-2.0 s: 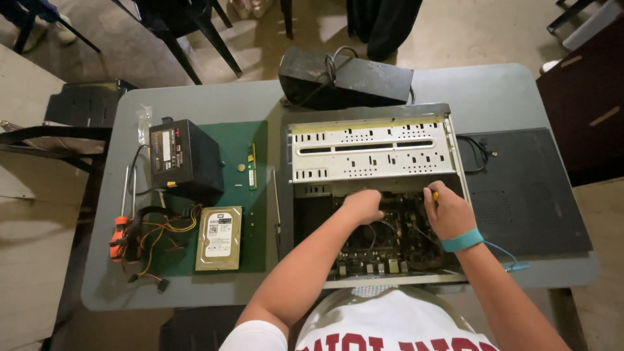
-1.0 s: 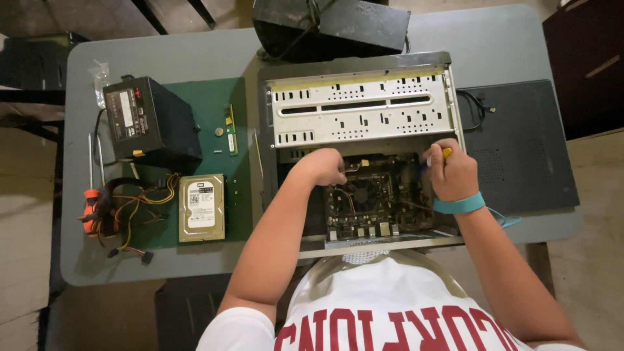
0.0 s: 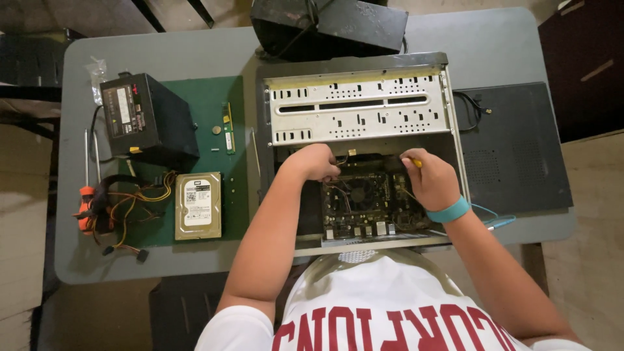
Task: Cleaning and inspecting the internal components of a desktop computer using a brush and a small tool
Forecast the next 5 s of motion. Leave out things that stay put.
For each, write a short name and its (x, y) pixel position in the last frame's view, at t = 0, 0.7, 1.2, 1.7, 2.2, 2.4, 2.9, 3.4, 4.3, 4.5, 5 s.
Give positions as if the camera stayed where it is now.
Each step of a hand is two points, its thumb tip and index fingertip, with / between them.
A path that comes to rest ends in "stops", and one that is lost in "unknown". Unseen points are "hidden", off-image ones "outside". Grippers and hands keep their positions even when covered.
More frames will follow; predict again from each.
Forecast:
blue and yellow cleaning brush: (408, 163) (367, 160) (356, 157) (358, 154) (364, 158) (381, 151) (376, 156) (378, 157) (378, 159) (377, 160) (374, 162)
fan cable with white connector: (336, 169) (335, 170) (327, 198) stops
left hand: (333, 173)/(331, 179) (332, 173)/(329, 178) (328, 203)/(322, 210) (325, 206)/(320, 219) stops
right hand: (405, 161)/(405, 157) (371, 160)/(367, 159) (355, 156)/(351, 150) (355, 153)/(352, 150) (365, 156)/(359, 160) (379, 149)/(376, 153) (376, 147)/(370, 152) (375, 156)/(374, 157) (373, 156)/(374, 165) (373, 155)/(374, 165) (370, 161)/(372, 167)

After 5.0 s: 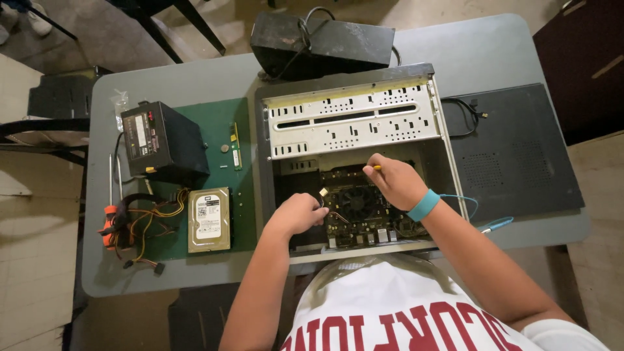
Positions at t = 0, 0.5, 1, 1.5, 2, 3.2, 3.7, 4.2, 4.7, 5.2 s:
blue and yellow cleaning brush: (372, 170) (372, 171) (377, 170) (377, 172) (379, 169) (394, 160) (403, 159) (415, 164) (416, 167) (422, 176)
right hand: (368, 169)/(372, 175) (369, 166)/(369, 177) (375, 160)/(370, 171) (374, 162)/(370, 171) (385, 151)/(374, 166) (388, 155)/(394, 165) (398, 154)/(407, 166) (416, 156)/(411, 159) (414, 154)/(412, 161) (416, 159)/(417, 171)

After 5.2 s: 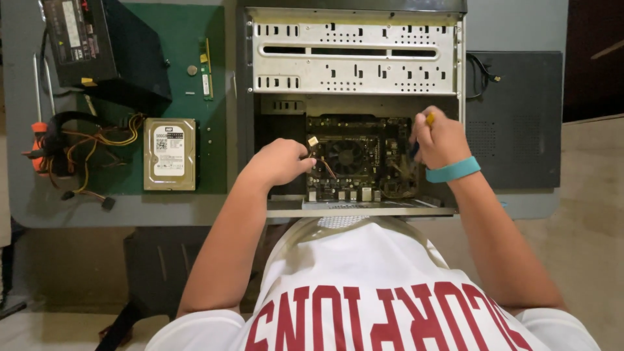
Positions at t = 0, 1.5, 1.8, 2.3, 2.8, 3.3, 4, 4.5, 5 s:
blue and yellow cleaning brush: (421, 137) (433, 132) (430, 142) (429, 165) (451, 161) (491, 169) (433, 178) (414, 168) (414, 171)
fan cable with white connector: (316, 156) (317, 159) (316, 158) (320, 158) (367, 158) (344, 145) stops
bundle of thin case wires: (402, 170) (402, 170) (402, 170) (402, 170) (402, 170) (413, 162) (421, 150) stops
left hand: (309, 166)/(301, 175) (308, 165)/(303, 173) (309, 165)/(304, 173) (314, 165)/(307, 173) (362, 159)/(360, 155) (406, 160)/(403, 166) (413, 143)/(410, 149) (414, 144)/(413, 149) (413, 144)/(416, 150)
right hand: (420, 115)/(416, 130) (448, 123)/(435, 126) (435, 128)/(427, 134) (436, 146)/(427, 156) (456, 139)/(449, 151) (511, 150)/(499, 155) (429, 172)/(428, 174) (414, 160)/(413, 167) (412, 169)/(413, 174)

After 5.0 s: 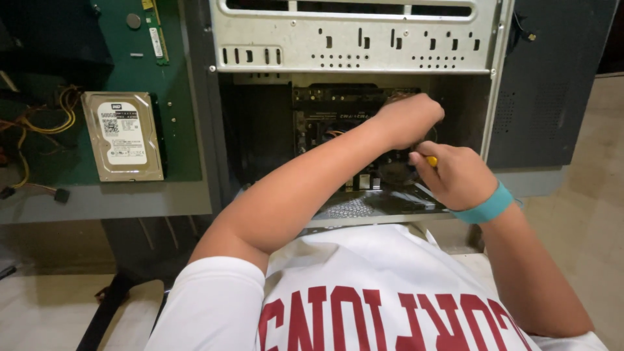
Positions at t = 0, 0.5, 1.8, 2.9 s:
blue and yellow cleaning brush: (421, 161) (401, 171) (459, 168) hidden
bundle of thin case wires: (433, 132) (434, 132) (405, 145) (405, 145)
long black-handled screwdriver: (182, 168) (182, 168) (182, 168) (195, 138)
left hand: (423, 125)/(424, 131) (421, 117)/(432, 124) (200, 164)/(211, 135) (212, 170)/(220, 162)
right hand: (420, 159)/(420, 163) (400, 173)/(389, 170) (482, 175)/(460, 160) (507, 127)/(514, 121)

